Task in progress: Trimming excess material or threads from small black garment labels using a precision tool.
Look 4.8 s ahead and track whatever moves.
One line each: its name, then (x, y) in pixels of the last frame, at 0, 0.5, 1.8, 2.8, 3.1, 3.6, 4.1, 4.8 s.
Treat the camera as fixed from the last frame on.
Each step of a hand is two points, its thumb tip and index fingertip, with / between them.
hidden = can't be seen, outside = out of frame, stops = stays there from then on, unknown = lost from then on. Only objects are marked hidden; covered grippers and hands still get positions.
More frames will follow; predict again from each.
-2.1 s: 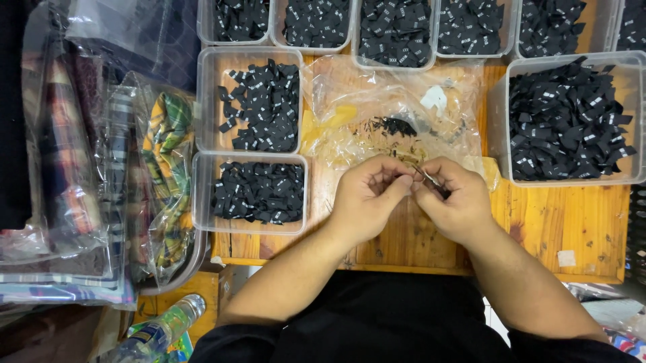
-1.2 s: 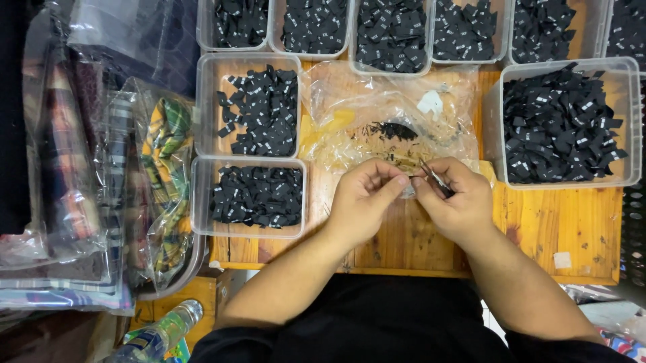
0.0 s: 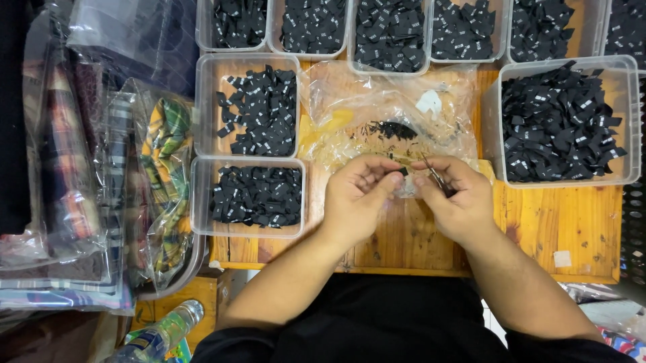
black thread snips: (437, 177) (429, 167) (440, 176) (407, 175) (406, 177) stops
small black garment label: (403, 171) (393, 165) (408, 176) (390, 166) (391, 168) stops
left hand: (396, 177)/(397, 166) (385, 168)/(387, 159) (402, 176)/(407, 168) (385, 171)/(389, 165) (387, 172)/(390, 164) stops
right hand: (419, 176)/(417, 161) (444, 175)/(410, 172) (416, 181)/(416, 172) (418, 178)/(396, 178) (413, 181)/(400, 188) (413, 184)/(404, 190) (414, 184)/(406, 193) (413, 185)/(407, 194)

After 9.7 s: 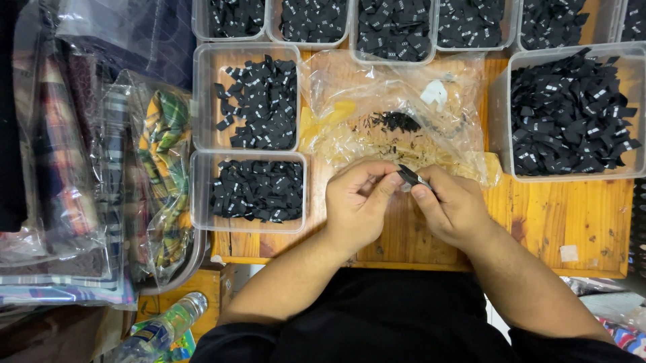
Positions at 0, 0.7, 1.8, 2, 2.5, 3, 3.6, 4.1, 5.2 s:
black thread snips: (410, 176) (410, 176) (416, 170) (413, 174) (410, 174) (410, 173) (411, 173) (410, 173) (435, 174)
left hand: (399, 171)/(399, 171) (402, 171)/(401, 176) (395, 169)/(394, 157) (396, 169)/(394, 157) (395, 169)/(394, 161) (395, 168)/(394, 160) (393, 168)/(394, 161) (394, 168)/(395, 161) (397, 167)/(401, 160)
right hand: (420, 184)/(415, 190) (420, 183)/(415, 189) (431, 169)/(412, 198) (426, 173)/(407, 202) (425, 172)/(409, 202) (423, 173)/(407, 200) (423, 172)/(408, 199) (421, 174)/(407, 201) (416, 182)/(414, 173)

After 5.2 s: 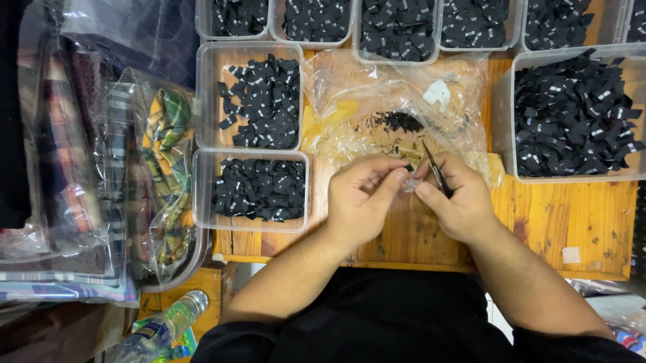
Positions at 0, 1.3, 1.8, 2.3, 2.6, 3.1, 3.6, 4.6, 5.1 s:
black thread snips: (437, 173) (453, 28) (424, 312) (540, 337) (596, 283) outside outside outside (627, 125)
left hand: (399, 166)/(403, 159) (382, 172)/(398, 190) (385, 165)/(398, 178) (386, 170)/(399, 182) (390, 165)/(404, 179) (396, 170)/(409, 182) (406, 176)/(413, 180) (415, 184)/(422, 188) (425, 184)/(430, 175)
right hand: (418, 182)/(417, 173) (443, 40)/(446, 40) (447, 352)/(416, 330) (489, 361)/(499, 337) outside/(547, 345) outside/(524, 362) outside (641, 107)/outside (532, 146)/(591, 143)

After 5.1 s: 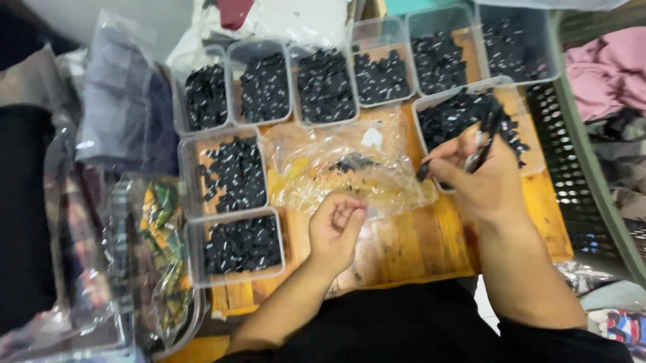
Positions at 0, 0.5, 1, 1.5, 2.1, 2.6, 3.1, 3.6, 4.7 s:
black thread snips: (485, 139) (411, 182) (408, 207) (395, 197) (391, 199) (392, 196) (390, 193) (386, 198) (393, 191)
small black garment label: (423, 171) (367, 197) (354, 194) (354, 193) (352, 193) (352, 197) (353, 190) (350, 199) (358, 203)
left hand: (362, 211)/(362, 203) (364, 201)/(359, 184) (352, 201)/(347, 188) (352, 202)/(349, 186) (350, 203)/(341, 177) (343, 201)/(348, 184) (341, 203)/(345, 183) (354, 204)/(351, 185) (356, 201)/(355, 195)
right hand: (432, 166)/(468, 156) (376, 193)/(405, 191) (375, 202)/(397, 210) (373, 203)/(373, 196) (374, 202)/(365, 184) (370, 201)/(366, 188) (367, 201)/(365, 193) (370, 209)/(367, 205) (373, 200)/(372, 197)

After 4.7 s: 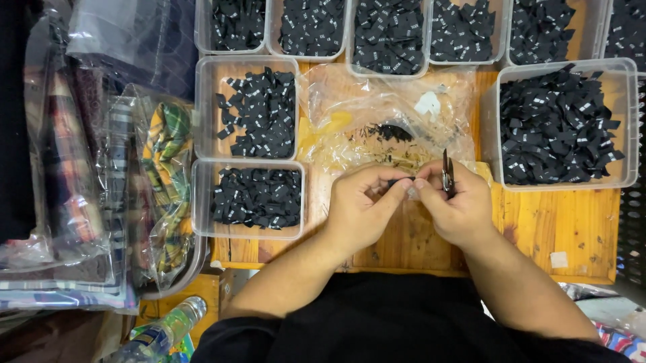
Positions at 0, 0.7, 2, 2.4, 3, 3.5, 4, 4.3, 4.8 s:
black thread snips: (447, 175) (446, 170) (440, 172) (404, 173) (400, 178) (399, 184) stops
small black garment label: (404, 180) (410, 180) (402, 175) (391, 173) stops
left hand: (407, 179)/(408, 172) (403, 181)/(407, 177) (396, 177)/(398, 172) (388, 173)/(390, 169) (386, 174)/(391, 171) (384, 173)/(388, 171) (389, 176)/(391, 174) stops
right hand: (419, 180)/(419, 176) (420, 181)/(416, 177) (430, 179)/(414, 179) (414, 179)/(400, 191) (408, 187)/(398, 200) (407, 189)/(400, 201) stops

